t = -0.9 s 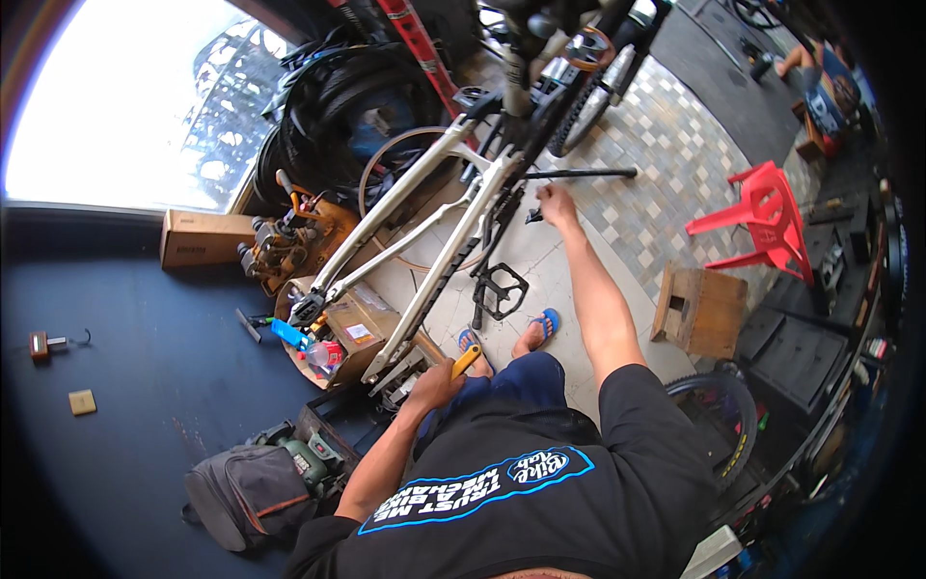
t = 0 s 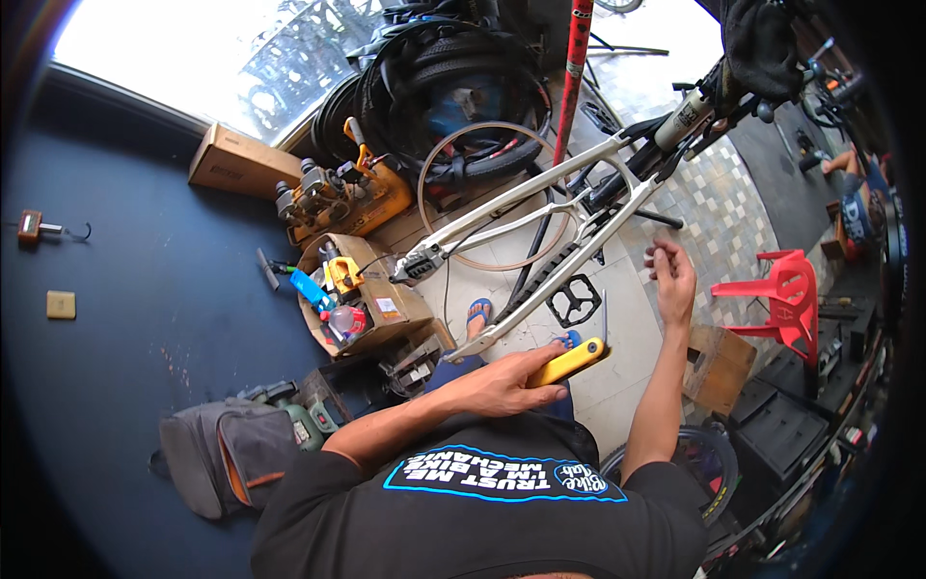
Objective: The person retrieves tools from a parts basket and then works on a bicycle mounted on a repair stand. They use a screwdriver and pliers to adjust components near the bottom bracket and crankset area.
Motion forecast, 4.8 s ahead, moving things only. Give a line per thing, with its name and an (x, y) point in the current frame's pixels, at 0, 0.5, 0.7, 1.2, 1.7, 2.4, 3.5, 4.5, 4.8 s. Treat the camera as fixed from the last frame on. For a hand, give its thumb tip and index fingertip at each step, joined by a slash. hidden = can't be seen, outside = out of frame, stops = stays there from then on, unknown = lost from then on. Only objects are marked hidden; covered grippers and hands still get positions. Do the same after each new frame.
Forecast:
yellow folding hex key set: (569, 362) (501, 310) (485, 304) (463, 266) (461, 296) (446, 289) (458, 224) (431, 301) (415, 333)
left hand: (562, 393)/(569, 353) (454, 336)/(475, 295) (416, 253)/(428, 221) (449, 241)/(463, 232) (460, 244)/(477, 240) (454, 247)/(475, 242) (455, 252)/(449, 237) (414, 285)/(425, 272) (421, 287)/(432, 280)
right hand: (656, 252)/(653, 240) (470, 314)/(499, 282) (456, 310)/(491, 286) (448, 280)/(485, 258) (436, 282)/(471, 272) (424, 280)/(450, 267) (454, 193)/(460, 190) (418, 320)/(450, 299) (389, 325)/(434, 303)

